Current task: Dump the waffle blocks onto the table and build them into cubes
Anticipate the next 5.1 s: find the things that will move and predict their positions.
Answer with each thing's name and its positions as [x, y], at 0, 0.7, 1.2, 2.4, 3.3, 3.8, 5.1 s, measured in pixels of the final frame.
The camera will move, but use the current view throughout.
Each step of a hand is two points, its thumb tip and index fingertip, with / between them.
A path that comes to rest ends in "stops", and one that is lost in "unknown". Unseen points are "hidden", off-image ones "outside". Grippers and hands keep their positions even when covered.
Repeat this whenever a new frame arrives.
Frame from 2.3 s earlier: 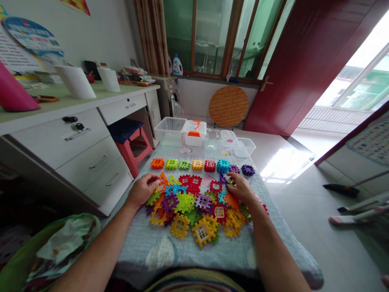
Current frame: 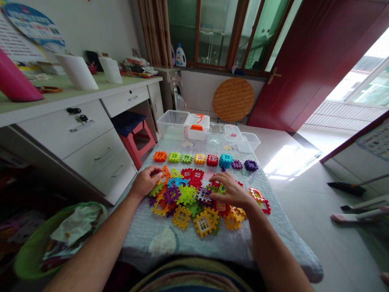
purple window waffle block: [205, 195] [244, 160] [237, 163] stops
dark purple waffle block: hidden [207, 200] [207, 200] [207, 200] [205, 197] [225, 176] [224, 179]
right hand: [210, 197]/[209, 184] [244, 165]/[241, 152] [240, 168]/[233, 155] [224, 184]/[223, 172] [210, 206]/[208, 205] [229, 172]/[230, 167] [222, 184]/[221, 171]

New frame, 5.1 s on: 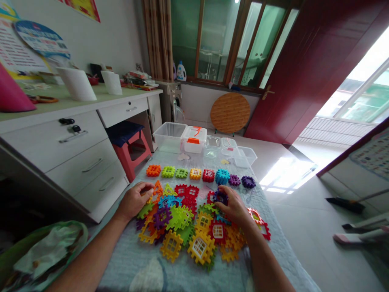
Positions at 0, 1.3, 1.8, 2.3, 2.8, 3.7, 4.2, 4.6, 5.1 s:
dark purple waffle block: [221, 197] [250, 180] stops
orange open-frame waffle block: [255, 217] [255, 217] [255, 217] [255, 217] [255, 217] [250, 213] [251, 210] [250, 202] [232, 203]
right hand: [218, 203]/[217, 189] [249, 185]/[249, 173] [252, 185]/[246, 170] [251, 185]/[243, 170] [258, 198]/[256, 190] [251, 199]/[248, 197] [246, 212]/[245, 211] [244, 200]/[244, 198] [243, 202]/[237, 195]

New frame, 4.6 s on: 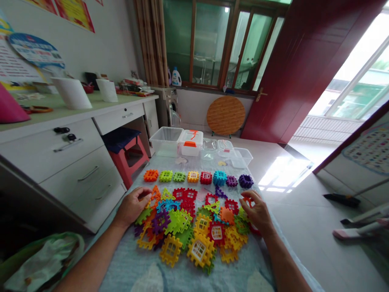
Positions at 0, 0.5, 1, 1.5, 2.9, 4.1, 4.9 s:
solid orange waffle block: [227, 215] [227, 215] [227, 215] [227, 215] hidden [215, 202] [213, 199]
orange open-frame waffle block: [247, 201] [230, 204] [229, 202] [231, 198] [213, 199] hidden hidden
red block with white window: [217, 233] [217, 233] [217, 233] [217, 233] [217, 233] [217, 219] [218, 220]
yellow block with white window: [199, 250] [199, 250] [199, 250] [199, 250] [198, 257] [201, 236] [200, 236]
left hand: [152, 195]/[152, 193] [151, 195]/[151, 193] [152, 195]/[152, 193] [152, 195]/[152, 193] [197, 289]/[205, 245] [205, 221]/[210, 204] [210, 207]/[213, 195]
right hand: [241, 199]/[241, 197] [240, 202]/[234, 195] [236, 212]/[225, 195] [231, 198]/[226, 193] [222, 201]/[219, 202] [218, 209]/[216, 192] [239, 197]/[235, 189]

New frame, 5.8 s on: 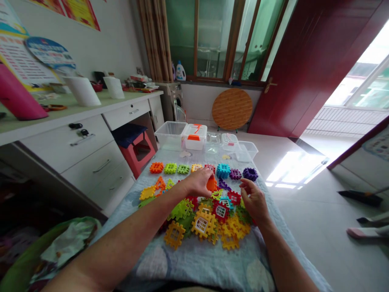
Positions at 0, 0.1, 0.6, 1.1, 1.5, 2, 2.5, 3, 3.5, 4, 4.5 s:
solid orange waffle block: [211, 184] [198, 178] [155, 166] stops
purple window waffle block: [163, 210] [163, 210] [163, 210] [163, 210] [163, 210] [163, 210] [162, 208] [164, 200] [197, 202] stops
left hand: [210, 194]/[212, 182] [196, 186]/[200, 175] [147, 172]/[155, 163] [151, 173]/[162, 162] [152, 174]/[161, 166] [159, 193]/[167, 179] [162, 218]/[171, 194] [165, 210]/[169, 191] [199, 208]/[204, 190] [164, 191]/[164, 187] [144, 187]/[144, 187]
right hand: [243, 189]/[240, 181] [243, 189]/[240, 182] [242, 191]/[240, 184] [242, 191]/[240, 185] [241, 192]/[239, 186] [242, 192]/[240, 185] [241, 191]/[240, 186] [241, 192]/[240, 186] [243, 190]/[241, 186] [242, 192]/[239, 187] [214, 202]/[209, 194]

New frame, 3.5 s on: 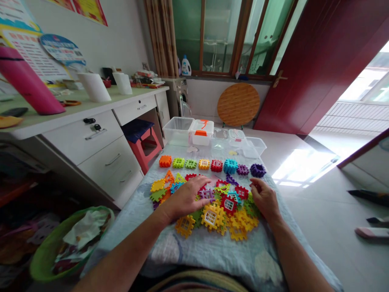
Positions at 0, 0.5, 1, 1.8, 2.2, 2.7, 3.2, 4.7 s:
purple window waffle block: [207, 195] [208, 195] [208, 195] [247, 163] [243, 167] stops
left hand: [209, 200]/[214, 184] [174, 184]/[174, 180] [156, 179]/[155, 180] [159, 182]/[159, 182] [160, 182]/[160, 183] [160, 183]/[160, 182] [160, 183]/[160, 182] [155, 179]/[158, 179]
right hand: [252, 186]/[249, 181] [250, 187]/[247, 182] [223, 195]/[218, 188] [247, 168]/[243, 157] [244, 171]/[242, 166] [246, 171]/[244, 162] [245, 191]/[245, 185] [229, 188]/[228, 186]

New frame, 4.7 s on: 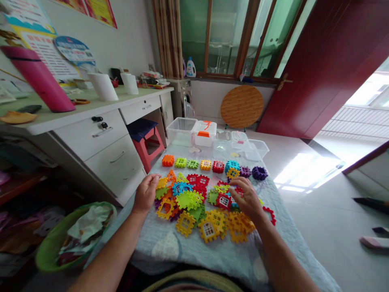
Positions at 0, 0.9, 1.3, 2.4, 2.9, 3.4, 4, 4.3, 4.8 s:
red block with white window: [224, 200] [224, 200] [224, 200] [224, 200] [224, 200] [224, 200] [224, 200] [226, 199] [228, 191]
left hand: [158, 177]/[161, 177] [162, 180]/[162, 179] [162, 181]/[162, 179] [163, 181]/[163, 179] [163, 181]/[163, 179] [163, 181]/[163, 179] [185, 180]/[190, 178] [194, 184]/[198, 175] [196, 177]/[199, 177]
right hand: [230, 189]/[229, 187] [235, 184]/[233, 178] [236, 184]/[233, 181] [239, 173]/[238, 166] [235, 170]/[231, 155] [233, 171]/[229, 155] [227, 194]/[226, 190] [222, 205]/[226, 197] [228, 190]/[227, 188]

